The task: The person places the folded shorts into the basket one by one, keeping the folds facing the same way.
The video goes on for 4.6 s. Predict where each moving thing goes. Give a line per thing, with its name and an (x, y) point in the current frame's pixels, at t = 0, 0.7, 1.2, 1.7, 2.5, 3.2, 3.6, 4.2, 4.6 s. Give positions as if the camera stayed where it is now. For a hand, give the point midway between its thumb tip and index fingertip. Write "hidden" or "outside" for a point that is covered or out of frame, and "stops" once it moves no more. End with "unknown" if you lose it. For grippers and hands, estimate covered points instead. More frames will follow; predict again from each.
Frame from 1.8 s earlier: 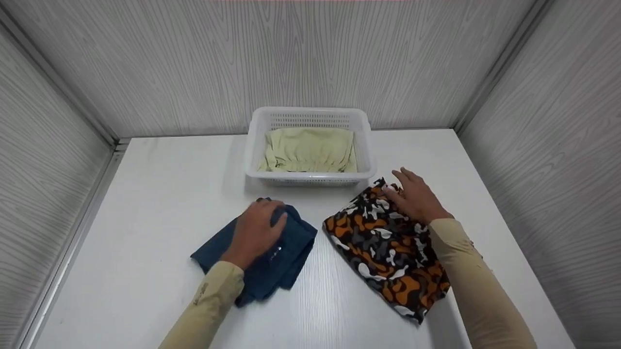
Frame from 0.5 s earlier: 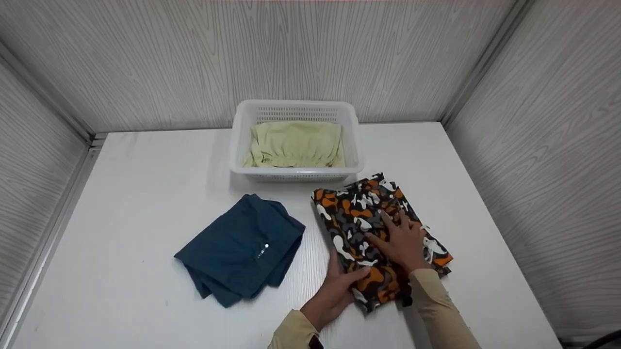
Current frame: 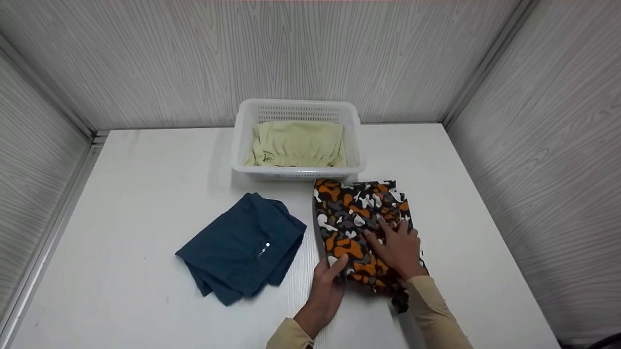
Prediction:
orange camouflage shorts: (366, 233) (345, 240) (335, 240) (319, 244) (304, 234) (305, 233) (305, 231) (308, 231) (313, 221)
left hand: (340, 240) (320, 245) (330, 248) (285, 242) (258, 216) (263, 215) (264, 215) (260, 219) (263, 203)
right hand: (369, 221) (358, 229) (350, 239) (350, 252) (356, 219) (335, 216) (331, 216) (346, 215) (353, 202)

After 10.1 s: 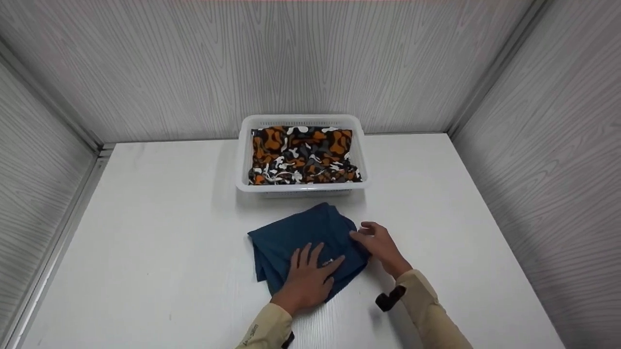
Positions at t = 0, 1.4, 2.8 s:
dark teal shorts: (310, 250) (322, 249) (324, 228)
left hand: (335, 262) (276, 227) (283, 219)
right hand: (352, 223) (352, 235) (353, 210)

